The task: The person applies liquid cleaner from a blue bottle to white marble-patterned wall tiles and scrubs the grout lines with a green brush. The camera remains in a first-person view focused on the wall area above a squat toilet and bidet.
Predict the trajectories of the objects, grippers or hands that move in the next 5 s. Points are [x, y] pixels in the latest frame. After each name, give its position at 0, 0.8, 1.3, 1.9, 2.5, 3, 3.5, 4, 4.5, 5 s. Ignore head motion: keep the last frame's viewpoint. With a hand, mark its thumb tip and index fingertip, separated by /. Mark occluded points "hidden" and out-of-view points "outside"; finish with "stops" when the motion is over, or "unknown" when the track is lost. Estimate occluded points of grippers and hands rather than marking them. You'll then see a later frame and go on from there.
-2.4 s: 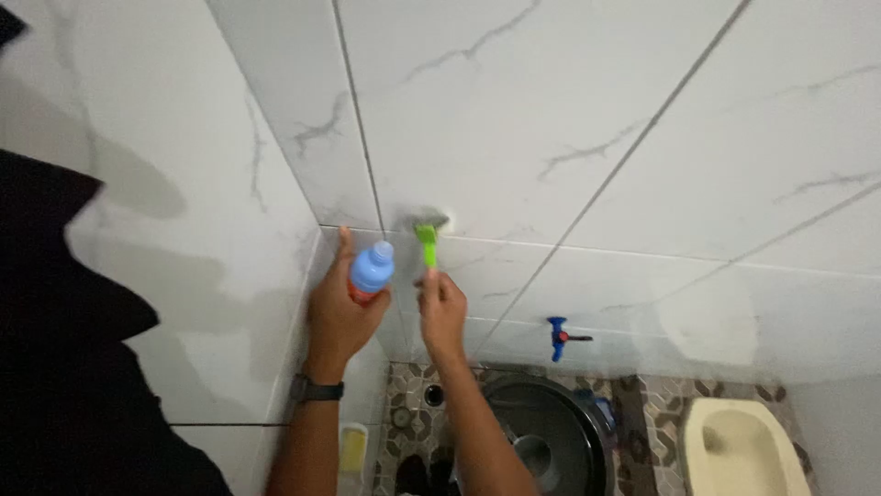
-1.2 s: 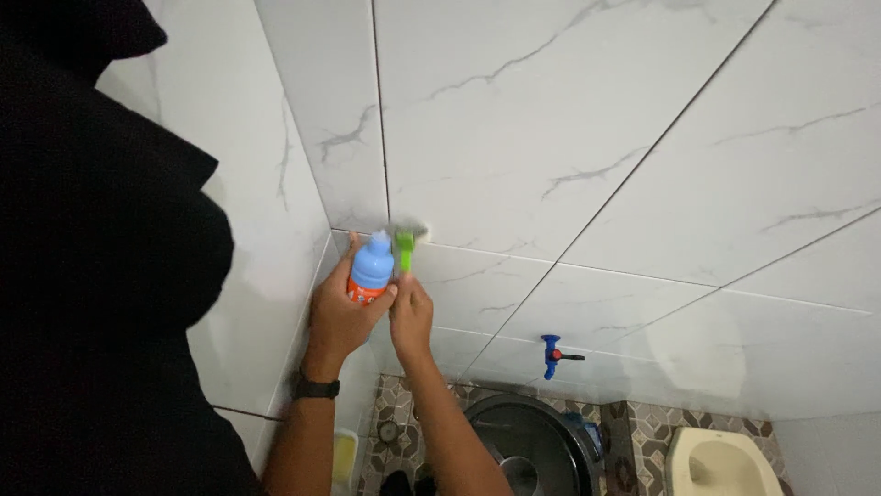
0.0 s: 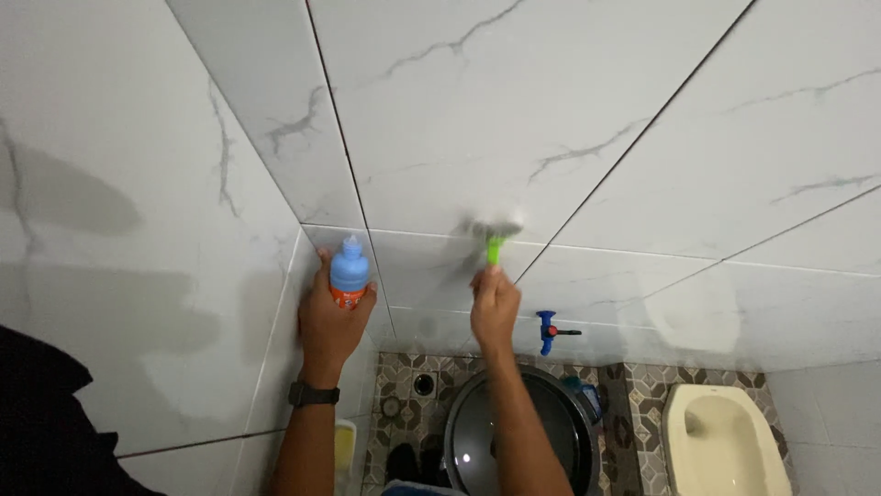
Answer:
blue cleaner bottle with orange label: [348, 282] [352, 281] [354, 287] [347, 287] [348, 287] [346, 287] [352, 283] [402, 310] [421, 323] [411, 315]
green scrub brush: [494, 255] [484, 315] [518, 269] [500, 265] [536, 262] [517, 280] [469, 325] [499, 322] [501, 322] [510, 324]
left hand: [374, 287]/[324, 249] [376, 289]/[340, 244] [378, 293]/[327, 246] [375, 292]/[336, 250] [375, 294]/[336, 249] [373, 293]/[331, 252] [379, 292]/[341, 254] [425, 322]/[406, 307] [445, 333]/[424, 321] [437, 324]/[418, 311]
right hand: [495, 266]/[475, 292] [480, 332]/[462, 357] [514, 288]/[494, 303] [500, 285]/[483, 300] [535, 284]/[518, 303] [521, 298]/[506, 323] [473, 348]/[462, 367] [504, 341]/[494, 340] [497, 342]/[499, 335] [503, 346]/[509, 327]

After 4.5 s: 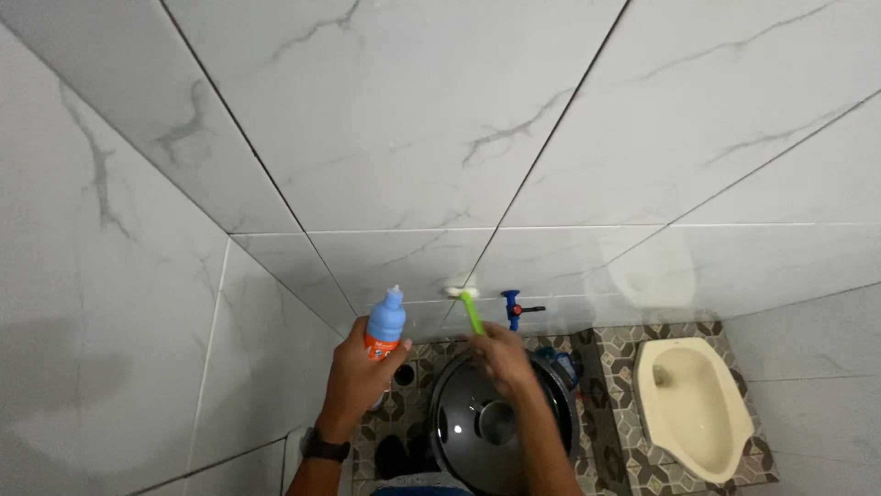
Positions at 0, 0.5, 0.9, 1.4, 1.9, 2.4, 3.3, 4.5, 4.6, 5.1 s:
blue cleaner bottle with orange label: [384, 335] [372, 328] [368, 331] [348, 351] [357, 360] [332, 366] [314, 413] [313, 406] [310, 407] [327, 402]
green scrub brush: [474, 314] [482, 315] [470, 321] [457, 314] [445, 315] [424, 308] [404, 306] [356, 321] [365, 315] [394, 319]
left hand: [409, 342]/[388, 331] [400, 335]/[380, 322] [396, 335]/[377, 321] [375, 352]/[359, 336] [385, 361]/[367, 346] [360, 364]/[345, 350] [343, 409]/[323, 393] [339, 407]/[324, 395] [339, 408]/[321, 396] [358, 406]/[340, 390]
right hand: [471, 336]/[473, 327] [476, 340]/[483, 318] [459, 342]/[473, 323] [446, 341]/[457, 313] [443, 343]/[452, 313] [429, 339]/[427, 309] [411, 331]/[398, 300] [350, 346]/[351, 325] [360, 344]/[368, 313] [386, 344]/[398, 319]

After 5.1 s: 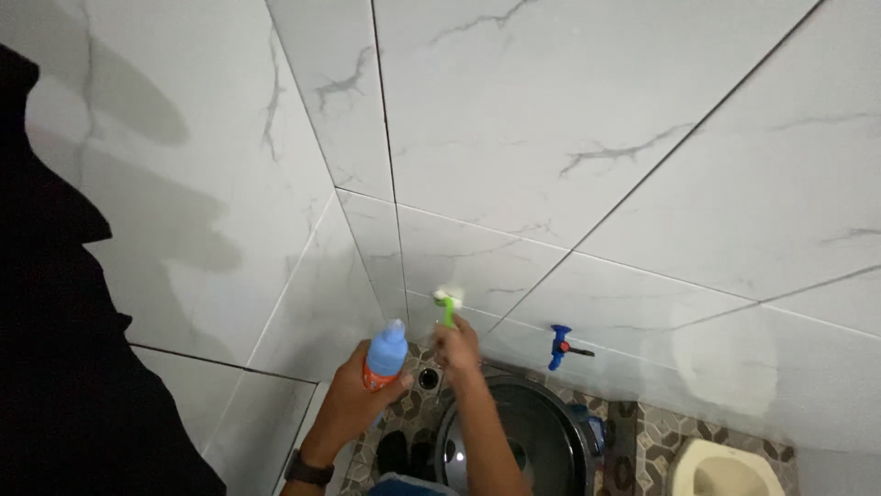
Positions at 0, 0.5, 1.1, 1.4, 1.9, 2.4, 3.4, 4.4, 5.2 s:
blue cleaner bottle with orange label: [383, 365] [367, 372] [397, 284] [372, 255] [390, 265] [363, 285] [382, 301] [397, 314] [397, 315]
green scrub brush: [449, 313] [455, 316] [442, 304] [442, 308] [443, 294] [432, 291] [482, 326] [515, 328] [505, 301]
left hand: [412, 378]/[396, 359] [392, 384]/[377, 367] [387, 311]/[383, 278] [385, 262]/[385, 243] [381, 286]/[374, 248] [383, 302]/[354, 263] [404, 311]/[378, 271] [426, 322]/[403, 296] [423, 324]/[404, 292]
right hand: [436, 333]/[451, 314] [444, 340]/[460, 320] [441, 331]/[444, 306] [443, 342]/[448, 308] [442, 333]/[449, 292] [429, 320]/[438, 291] [478, 340]/[487, 322] [505, 352]/[517, 327] [520, 328]/[510, 305]

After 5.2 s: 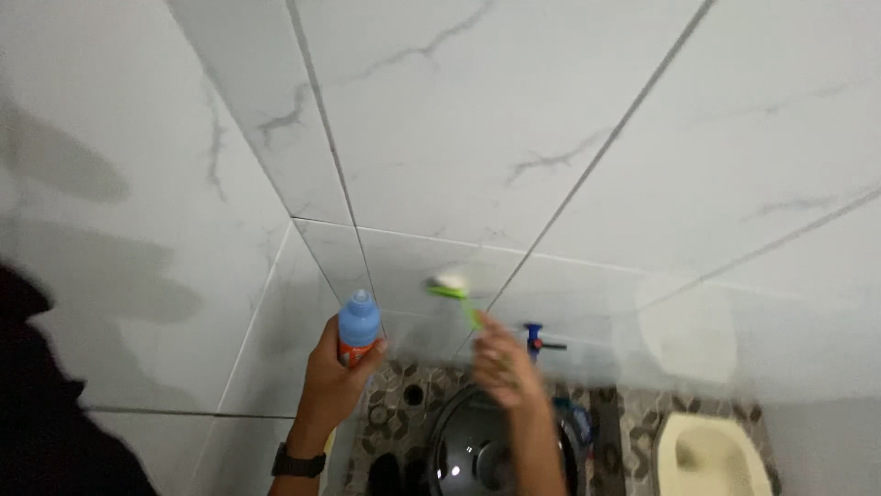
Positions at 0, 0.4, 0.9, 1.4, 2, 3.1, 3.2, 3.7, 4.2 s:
blue cleaner bottle with orange label: [358, 333] [428, 353] [414, 336] [340, 332] [347, 337] [374, 334] [373, 331] [378, 346] [357, 347]
green scrub brush: [468, 307] [460, 310] [491, 305] [494, 304] [511, 294] [417, 247] [462, 253] [406, 263] [463, 278]
left hand: [384, 339]/[364, 309] [444, 352]/[439, 327] [436, 344]/[432, 318] [359, 323]/[351, 303] [369, 329]/[366, 311] [400, 337]/[392, 315] [397, 334]/[389, 313] [401, 347]/[396, 328] [381, 344]/[371, 323]
right hand: [484, 332]/[474, 311] [477, 339]/[461, 308] [509, 343]/[514, 322] [509, 337]/[512, 332] [530, 328]/[538, 322] [439, 270]/[452, 275] [486, 286]/[501, 282] [424, 287]/[436, 288] [479, 314]/[495, 326]

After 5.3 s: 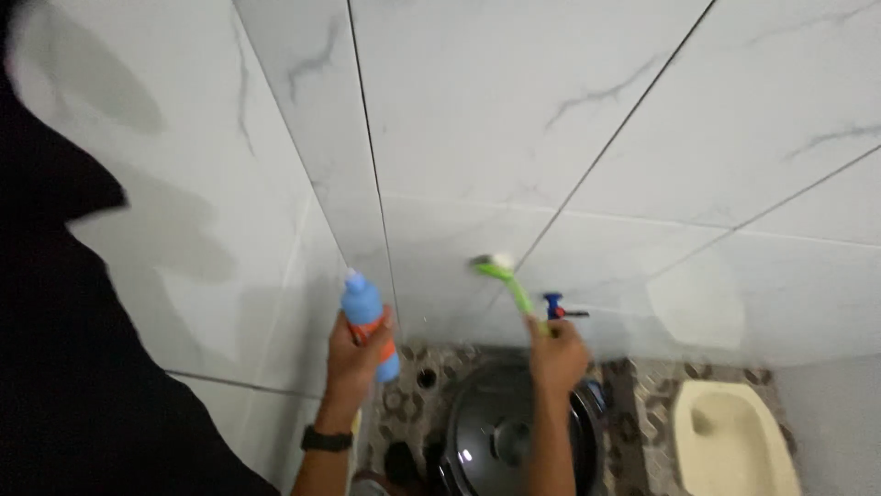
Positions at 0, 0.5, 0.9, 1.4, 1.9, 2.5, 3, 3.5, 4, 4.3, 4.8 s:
blue cleaner bottle with orange label: [366, 322] [368, 318] [370, 329] [371, 330] [376, 327] [388, 327] [386, 333] [402, 334] stops
green scrub brush: [516, 289] [535, 308] [407, 291] [451, 303] [512, 305] [493, 319] [501, 265] [537, 266] [519, 287] [507, 266] [532, 221]
left hand: [388, 315]/[379, 303] [390, 316]/[377, 299] [395, 325]/[382, 311] [394, 328]/[382, 314] [399, 325]/[386, 312] [411, 326]/[399, 313] [411, 330]/[394, 311] [425, 332]/[412, 316] stops
right hand: [525, 316]/[543, 328] [541, 334]/[545, 350] [425, 305]/[438, 312] [464, 312]/[477, 316] [522, 324]/[539, 321] [504, 342]/[515, 340] [506, 289]/[493, 303] [537, 290]/[511, 310] [520, 313]/[506, 332] [506, 291]/[493, 308] [534, 250]/[507, 271]

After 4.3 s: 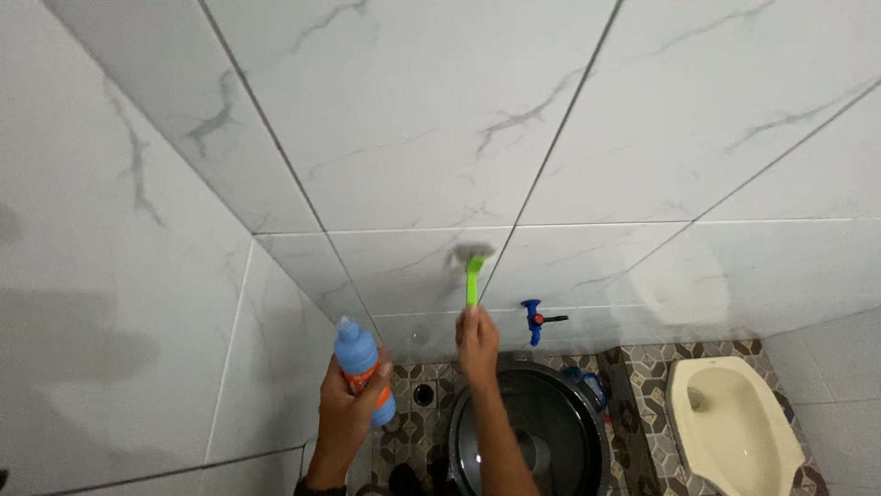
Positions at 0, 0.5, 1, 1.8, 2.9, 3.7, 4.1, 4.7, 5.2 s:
blue cleaner bottle with orange label: [361, 368] [361, 368] [362, 360] [357, 362] [326, 360] [327, 350] [301, 352] stops
green scrub brush: [472, 284] [488, 239] [490, 259] [445, 245] [396, 261] [390, 284] [337, 246] [335, 242] [331, 265]
left hand: [384, 365]/[371, 346] [384, 367]/[372, 349] [385, 360]/[371, 341] [383, 361]/[366, 340] [351, 357]/[340, 337] [350, 347]/[338, 327] [326, 346]/[315, 320] stops
right hand: [473, 310]/[461, 329] [492, 269]/[468, 293] [492, 290]/[479, 318] [444, 275]/[428, 299] [398, 290]/[380, 315] [390, 302]/[384, 323] [337, 277]/[331, 300] [336, 270]/[327, 296] [331, 290]/[328, 315]

